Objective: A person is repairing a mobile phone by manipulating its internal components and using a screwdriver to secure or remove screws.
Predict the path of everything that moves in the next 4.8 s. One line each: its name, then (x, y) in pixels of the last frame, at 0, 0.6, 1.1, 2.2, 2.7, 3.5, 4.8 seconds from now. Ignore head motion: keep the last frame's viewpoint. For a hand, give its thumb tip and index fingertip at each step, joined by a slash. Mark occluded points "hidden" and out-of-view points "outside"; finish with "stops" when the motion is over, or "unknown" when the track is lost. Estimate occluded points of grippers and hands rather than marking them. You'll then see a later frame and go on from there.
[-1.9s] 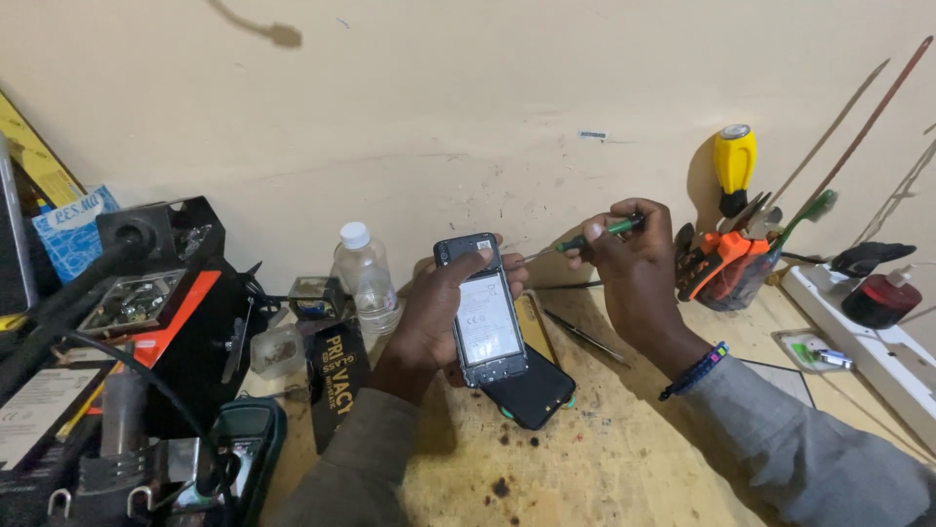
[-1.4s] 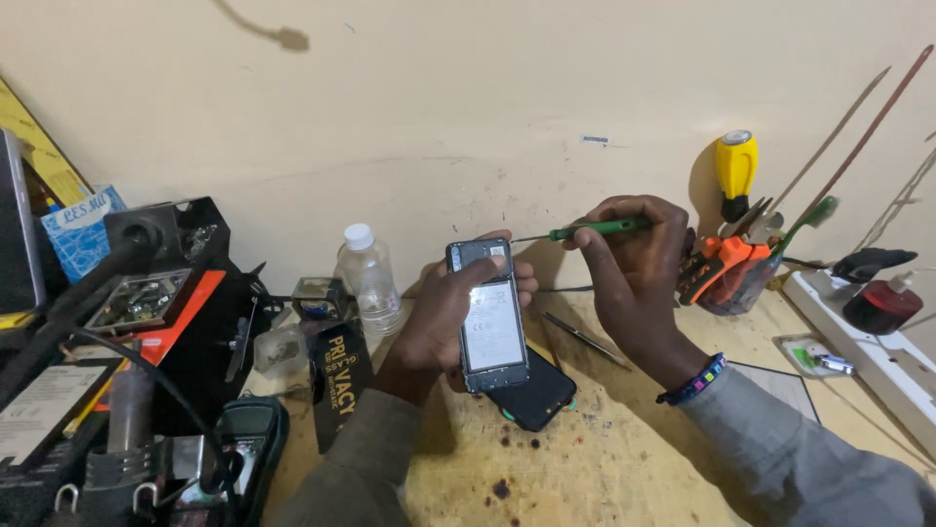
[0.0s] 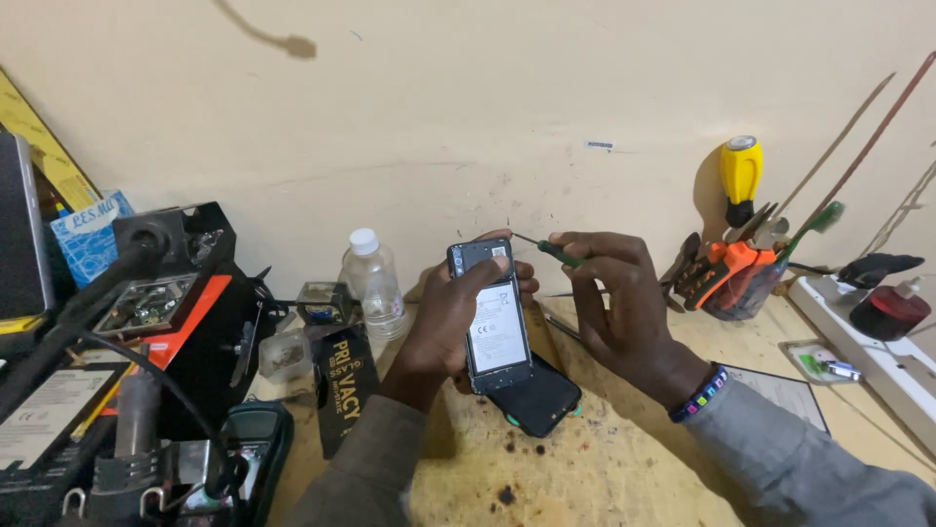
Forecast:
small green screwdriver: (562, 255) (550, 261) (550, 262) (533, 218) stops
left hand: (511, 262)/(512, 233) (507, 260)/(511, 234) (506, 262)/(509, 237) (500, 265)/(503, 266) (495, 267)/(496, 264) (506, 261)/(502, 266) (506, 262)/(503, 266)
right hand: (571, 264)/(578, 266) (561, 273)/(556, 278) (562, 275)/(556, 280) (535, 206)/(521, 191) (527, 214)/(525, 179) (523, 214)/(530, 181) (523, 211)/(533, 174)

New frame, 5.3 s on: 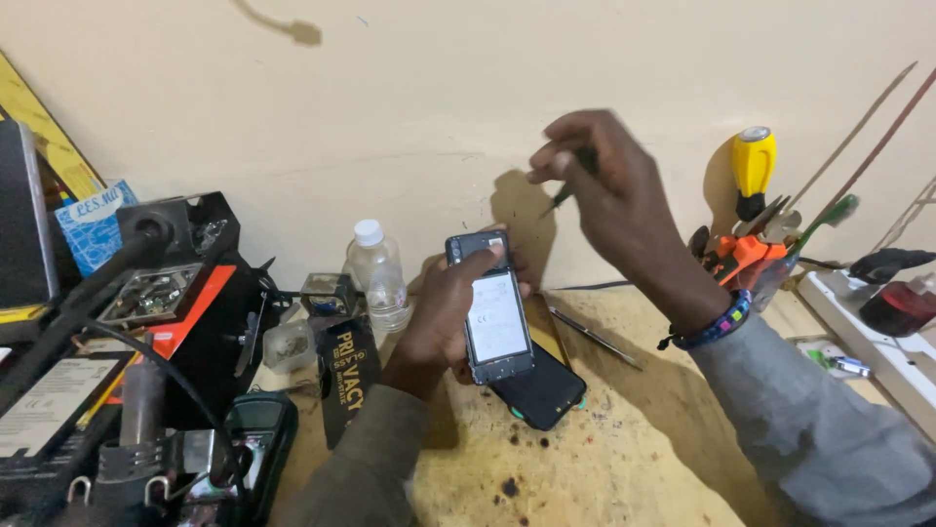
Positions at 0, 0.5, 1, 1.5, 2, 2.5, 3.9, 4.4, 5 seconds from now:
opened smartphone with exposed battery: (490, 306) (468, 292) (469, 295) (471, 296) (474, 298) (478, 300) (511, 318) (510, 319) (489, 309)
small green screwdriver: (567, 184) (560, 312) (569, 304) (589, 275) (576, 283) (579, 278) (557, 252) (558, 250) (583, 239)
black phone back cover: (532, 381) (529, 375) (543, 352) stops
left hand: (505, 244)/(505, 245) (481, 232)/(493, 227) (478, 238)/(490, 227) (468, 231)/(486, 225) (469, 231)/(488, 230) (471, 227)/(500, 233) (471, 220)/(549, 259) (471, 220)/(550, 261) (519, 265)/(524, 251)
right hand: (560, 159)/(548, 132) (526, 332)/(531, 333) (549, 299)/(533, 288) (594, 212)/(573, 236) (579, 227)/(564, 253) (588, 217)/(573, 239) (559, 246)/(576, 224) (562, 242)/(584, 223) (588, 231)/(605, 216)

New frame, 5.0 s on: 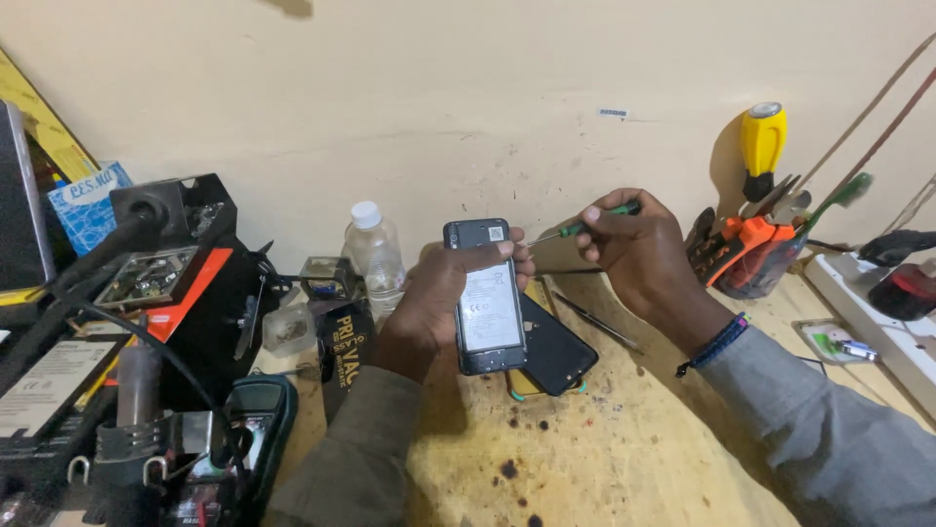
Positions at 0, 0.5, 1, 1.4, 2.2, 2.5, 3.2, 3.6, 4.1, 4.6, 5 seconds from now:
opened smartphone with exposed battery: (486, 296) (486, 300) (485, 315) (485, 320) (487, 321) (487, 321) (509, 322) stops
small green screwdriver: (582, 224) (581, 227) (584, 223) (581, 226) (585, 225) (590, 221) (586, 214) (588, 220) (586, 230) (580, 240) (577, 244)
left hand: (516, 251)/(522, 236) (521, 261)/(524, 243) (534, 282)/(538, 276) (532, 282)/(539, 281) (530, 244)/(546, 276) (534, 257)/(544, 283) (541, 239)/(555, 274) (532, 228)/(554, 273) (465, 209)/(550, 274) stops
right hand: (587, 216)/(605, 200) (587, 214)/(604, 200) (590, 212)/(608, 197) (590, 212)/(609, 197) (595, 210)/(610, 196) (601, 207)/(614, 196) (597, 204)/(612, 194) (598, 205)/(614, 195) (590, 216)/(608, 199) (580, 226)/(598, 204) (568, 235)/(589, 209)

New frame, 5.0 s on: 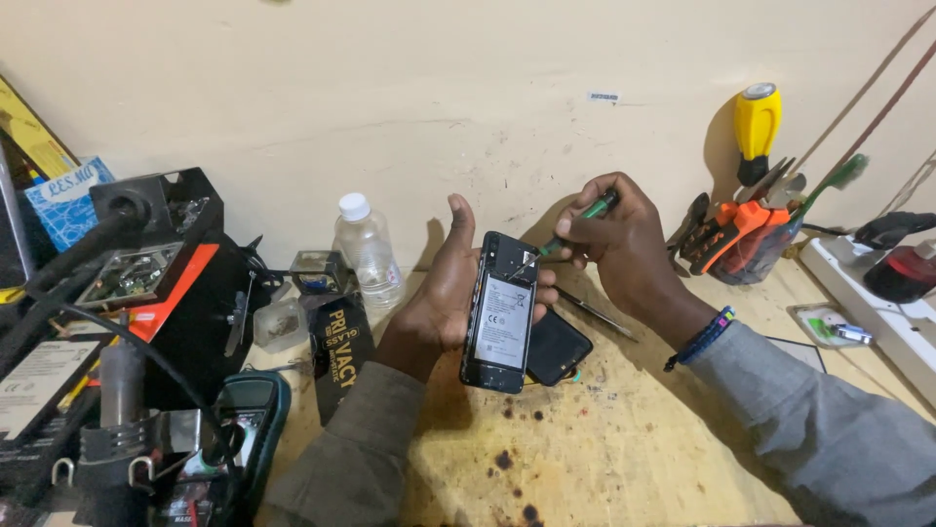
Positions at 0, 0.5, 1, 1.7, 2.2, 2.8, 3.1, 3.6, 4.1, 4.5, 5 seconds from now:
small green screwdriver: (569, 233) (567, 233) (566, 226) (557, 232) (557, 233) (556, 230) (555, 228) (553, 230) (551, 231) (550, 228) (529, 216)
left hand: (453, 199)/(541, 263) (451, 199)/(540, 264) (455, 202)/(538, 268) (457, 200)/(543, 266) (459, 199)/(544, 265) (457, 199)/(542, 264) (457, 204)/(545, 260) (456, 204)/(548, 258) (455, 205)/(546, 255) (453, 205)/(542, 256) (439, 208)/(525, 249)
right hand: (560, 224)/(581, 196) (560, 223)/(584, 195) (568, 210)/(590, 188) (553, 220)/(575, 196) (552, 219)/(574, 197) (552, 219)/(575, 195) (554, 221)/(573, 194) (554, 226)/(573, 196) (552, 226)/(571, 197) (545, 230)/(570, 197) (512, 217)/(497, 198)

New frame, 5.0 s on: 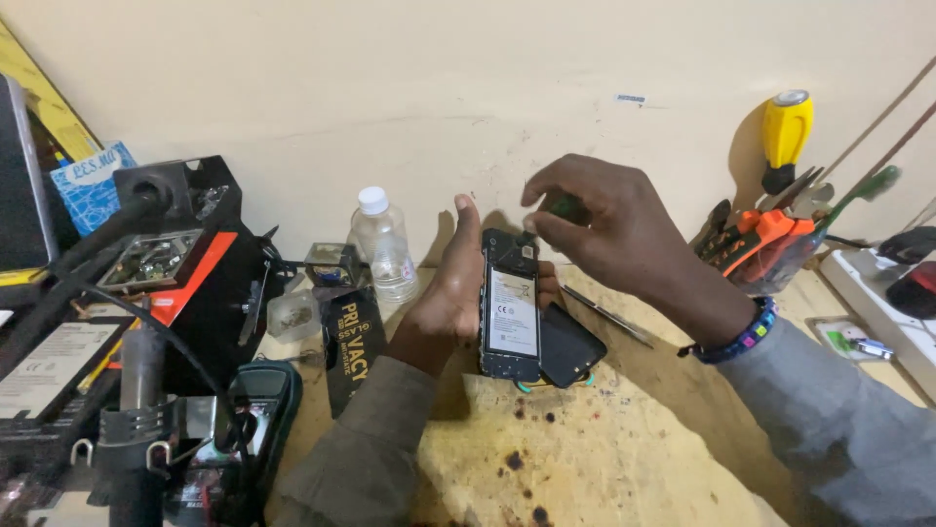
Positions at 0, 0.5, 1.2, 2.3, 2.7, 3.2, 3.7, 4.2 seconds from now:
opened smartphone with exposed battery: (510, 305) (511, 303) (513, 302) (496, 281) (480, 257) (492, 253) (518, 242) (575, 223)
small green screwdriver: (553, 215) (540, 212) (549, 210) (570, 179) (590, 213) (617, 232) (563, 262) hidden
left hand: (459, 204)/(543, 249) (458, 201)/(544, 250) (459, 201)/(544, 252) (441, 186)/(522, 210) (525, 217)/(528, 198) (522, 209)/(524, 189) (523, 176)/(512, 173) (501, 188)/(517, 177)
right hand: (535, 215)/(522, 196) (540, 224)/(511, 184) (537, 203)/(532, 183) (583, 168)/(575, 142) (607, 190)/(602, 177) (616, 189)/(611, 174) (512, 300)/(530, 214) (619, 233)/(549, 204)

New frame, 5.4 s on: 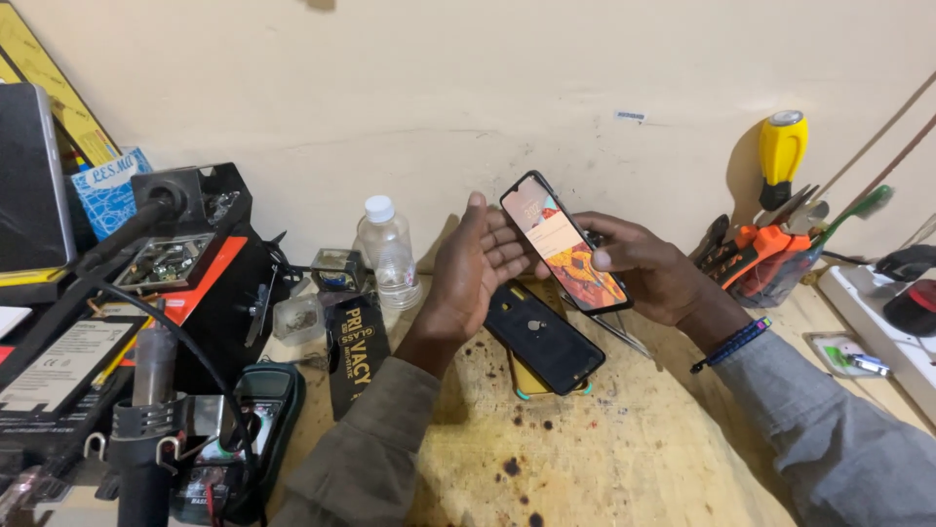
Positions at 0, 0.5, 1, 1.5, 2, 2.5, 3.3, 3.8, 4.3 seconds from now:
opened smartphone with exposed battery: (565, 243) (495, 250) (433, 248) (432, 257) (451, 266) (484, 278) (513, 298) (520, 304) (525, 309)
small green screwdriver: (594, 240) (556, 263) (557, 287) (489, 352) (449, 383) (601, 213) (609, 213) (595, 215) (588, 219)
left hand: (476, 193)/(515, 216) (486, 194)/(519, 213) (451, 198)/(465, 175) (443, 211)/(473, 188) (466, 222)/(496, 201) (442, 201)/(520, 221) (466, 208)/(556, 228) (476, 212)/(559, 217) (490, 220)/(564, 233)
right hand: (595, 269)/(544, 235) (516, 292)/(508, 221) (540, 302)/(546, 292) (490, 318)/(483, 348) (459, 367)/(458, 363) (617, 202)/(628, 202) (612, 215)/(636, 195) (599, 220)/(625, 208) (589, 224)/(618, 214)

